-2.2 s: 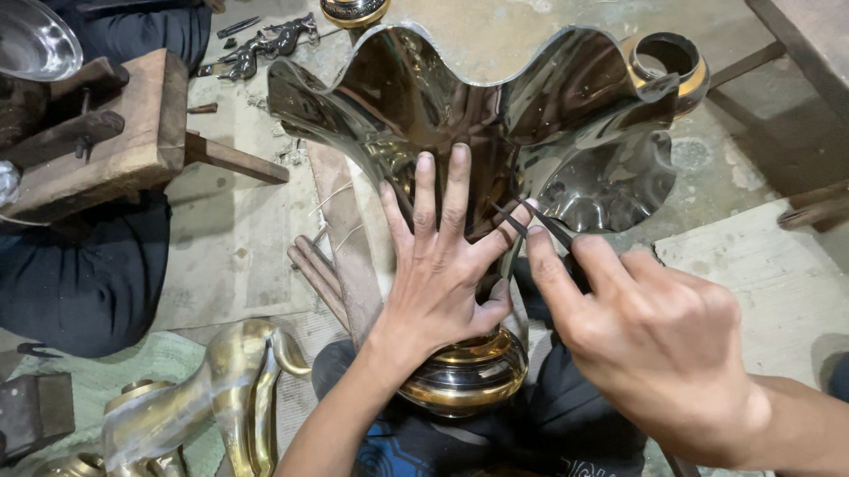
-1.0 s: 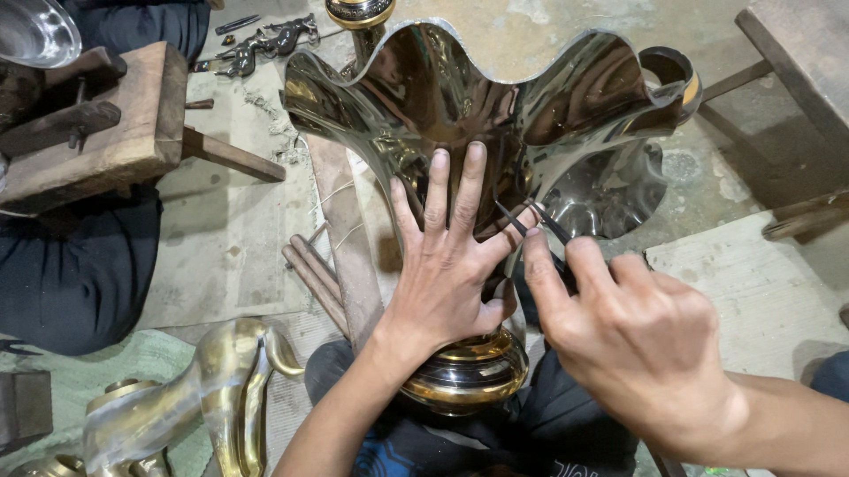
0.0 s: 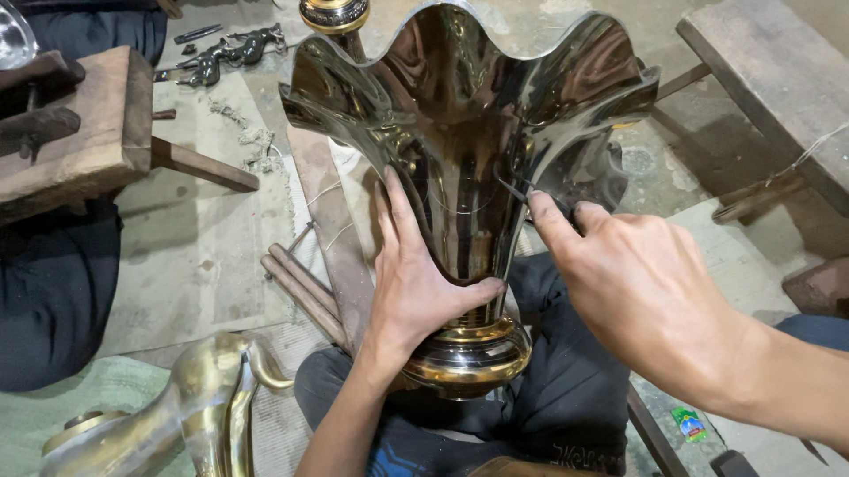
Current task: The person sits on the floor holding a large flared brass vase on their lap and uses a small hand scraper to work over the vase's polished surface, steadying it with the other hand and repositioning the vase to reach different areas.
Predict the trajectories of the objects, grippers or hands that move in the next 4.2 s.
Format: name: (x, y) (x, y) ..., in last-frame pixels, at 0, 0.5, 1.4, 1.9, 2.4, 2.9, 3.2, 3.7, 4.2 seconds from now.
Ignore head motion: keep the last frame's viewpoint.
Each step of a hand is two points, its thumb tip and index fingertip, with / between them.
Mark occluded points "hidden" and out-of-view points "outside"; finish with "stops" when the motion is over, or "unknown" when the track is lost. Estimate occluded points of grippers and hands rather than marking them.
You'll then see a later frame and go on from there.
large flared brass vase with wavy rim: (464, 188) (466, 189) (464, 190) (459, 191) (459, 195) (459, 195) (459, 193) (453, 196) (442, 201)
dark two-pronged metal scraper (divider): (544, 207) (557, 214) (555, 219) (553, 222) (550, 205) (557, 196) (554, 195) (695, 114) (522, 94)
left hand: (499, 284)/(374, 166) (494, 284)/(371, 170) (491, 289)/(371, 172) (489, 291)/(363, 176) (482, 297)/(359, 181) (479, 297)/(360, 180) (481, 295)/(361, 179) (480, 291)/(359, 186) (440, 288)/(404, 206)
right hand: (589, 260)/(547, 190) (611, 266)/(546, 210) (618, 248)/(546, 215) (586, 265)/(554, 202) (595, 237)/(546, 202) (593, 222)/(553, 188) (589, 221)/(549, 189) (614, 138)/(629, 92) (494, 82)/(495, 51)

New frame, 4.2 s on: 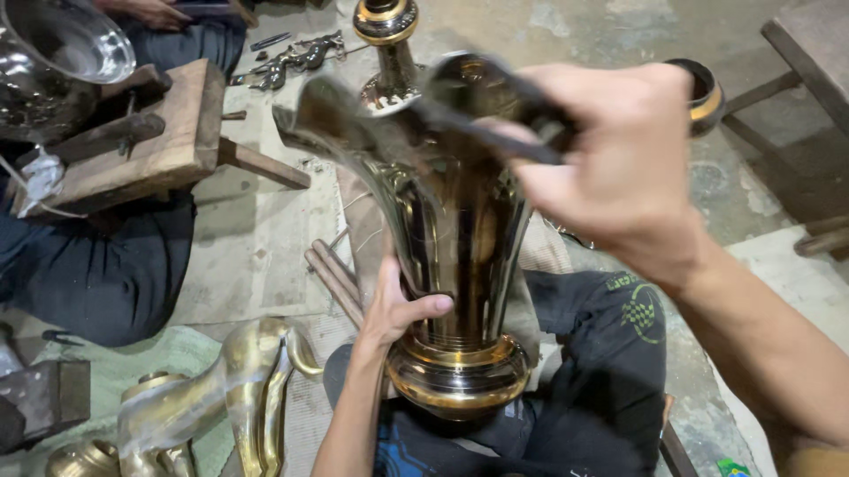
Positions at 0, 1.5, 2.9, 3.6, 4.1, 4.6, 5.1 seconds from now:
large flared brass vase with wavy rim: (454, 223) (427, 220) (435, 215) stops
dark two-pronged metal scraper (divider): (523, 130) (551, 254) (527, 232) (524, 231) (506, 237) (491, 223) (496, 220)
left hand: (452, 304)/(429, 219) (467, 297)/(359, 203) (479, 287)/(484, 213) (482, 286)/(482, 211) (487, 291)/(483, 211) (481, 288)/(486, 214) (478, 279)/(488, 213)
right hand: (493, 118)/(498, 88) (557, 283)/(550, 198) (535, 257)/(526, 212) (540, 255)/(522, 211) (538, 281)/(491, 231) (559, 273)/(501, 218) (553, 271)/(506, 218)

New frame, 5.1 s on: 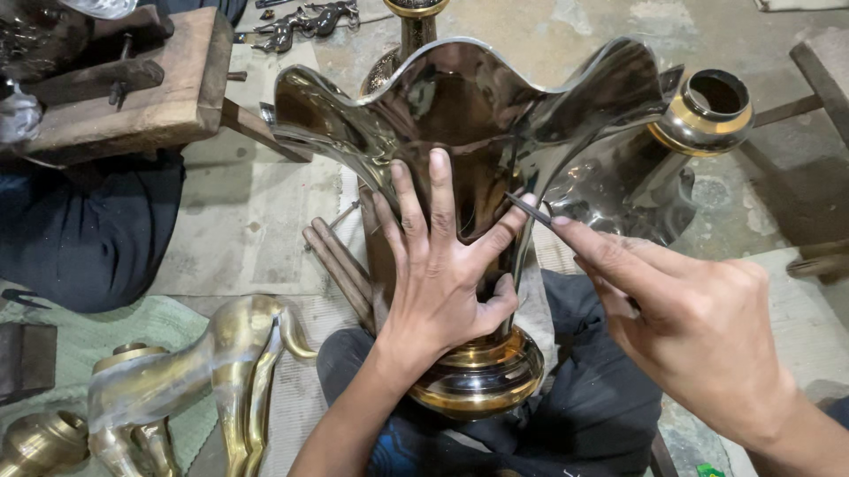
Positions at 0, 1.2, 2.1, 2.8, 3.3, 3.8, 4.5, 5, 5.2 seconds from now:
right hand: (600, 278)/(562, 219) (606, 279)/(563, 219) (605, 293)/(547, 229) (606, 281)/(560, 211) (608, 279)/(563, 215) (603, 282)/(560, 218) (612, 287)/(542, 234) (607, 288)/(546, 217) (608, 290)/(553, 218)

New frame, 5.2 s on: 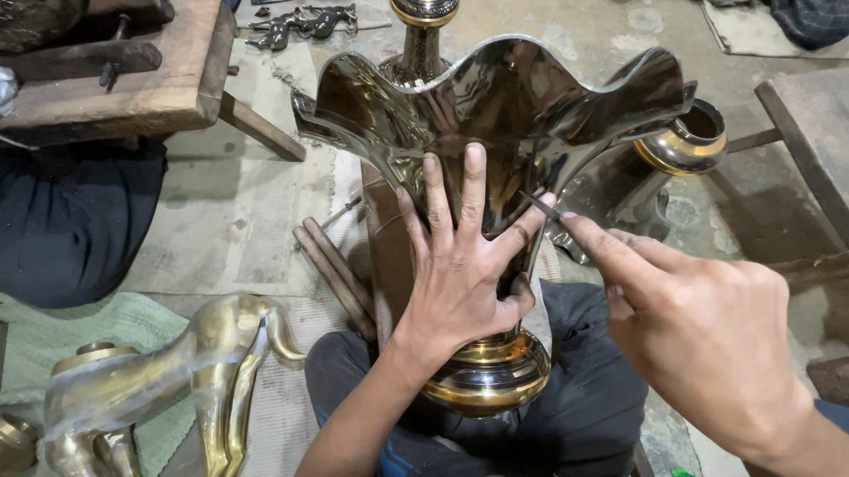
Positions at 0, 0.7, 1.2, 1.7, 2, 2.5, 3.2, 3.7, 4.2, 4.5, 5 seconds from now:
dark two-pronged metal scraper (divider): (552, 215) (555, 218) (564, 236) (564, 238) (566, 236) (554, 213) (555, 213) (557, 216) (569, 232) stops
right hand: (622, 290)/(574, 218) (627, 288)/(568, 224) (600, 301)/(538, 232) (588, 295)/(537, 232) (595, 281)/(541, 227) (624, 274)/(579, 218) (623, 282)/(576, 219) (622, 286)/(581, 222) (603, 287)/(549, 226) (594, 282)/(551, 217) (576, 278)/(547, 215)

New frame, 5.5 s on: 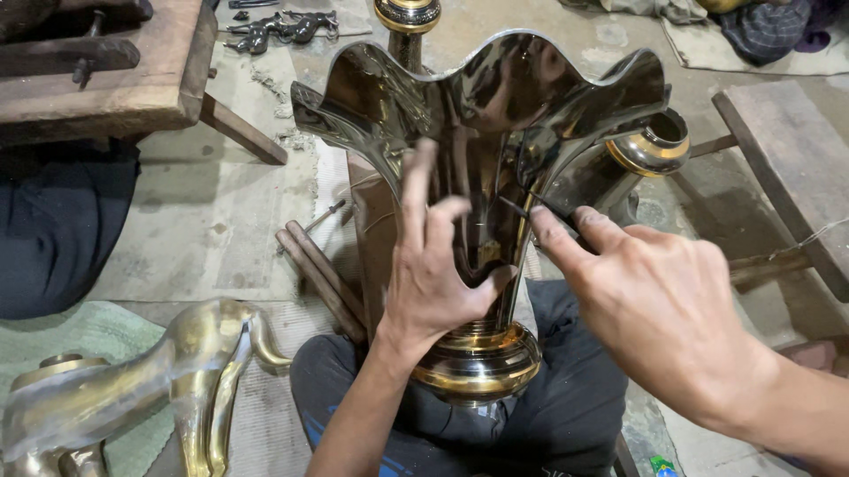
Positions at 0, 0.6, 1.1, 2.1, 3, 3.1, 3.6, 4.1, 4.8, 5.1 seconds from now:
large flared brass vase with wavy rim: (478, 199) (478, 196) (470, 202) (464, 207) (460, 208) (460, 207) (460, 213) (457, 215) (472, 222) (457, 224)
dark two-pronged metal scraper (divider): (560, 219) (543, 217) (535, 234) (531, 218) (553, 194) (551, 194) (681, 136) (606, 91) (438, 131) (486, 135)
left hand: (514, 262)/(466, 197) (525, 263)/(429, 155) (504, 265)/(409, 155) (496, 283)/(396, 163) (490, 284)/(385, 168) (493, 279)/(386, 166) (498, 286)/(374, 171) (465, 292)/(368, 187) (429, 269)/(420, 208) (438, 272)/(408, 196)
right hand: (603, 273)/(547, 211) (575, 292)/(532, 218) (557, 266)/(541, 193) (604, 247)/(532, 206) (568, 214)/(531, 189) (571, 214)/(535, 186) (598, 189)/(600, 82) (581, 84)/(595, 63) (466, 125)/(447, 43) (497, 154)/(491, 78)

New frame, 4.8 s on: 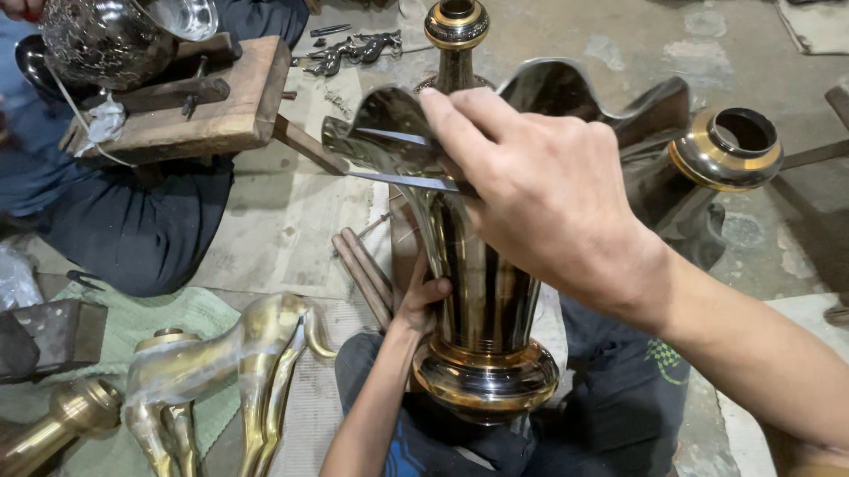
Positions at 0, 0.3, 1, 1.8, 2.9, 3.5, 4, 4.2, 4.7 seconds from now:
large flared brass vase with wavy rim: (486, 241) (484, 239) (494, 230) (498, 223) stops
dark two-pronged metal scraper (divider): (427, 164) (463, 170) (615, 272) (592, 246) (579, 244) (555, 235) (541, 227) (553, 224) (556, 228)
left hand: (452, 282)/(455, 222) (459, 285)/(441, 210) (521, 294)/(496, 243) (532, 284)/(548, 222) (532, 284)/(546, 224) (533, 281)/(549, 218) (531, 282)/(548, 214) (536, 282)/(552, 217) (528, 284)/(549, 222)
right hand: (455, 158)/(430, 89) (481, 185)/(459, 122) (605, 298)/(632, 245) (597, 271)/(599, 226) (599, 275)/(585, 232) (612, 286)/(573, 233) (614, 299)/(555, 229) (622, 282)/(568, 225) (623, 286)/(572, 229)

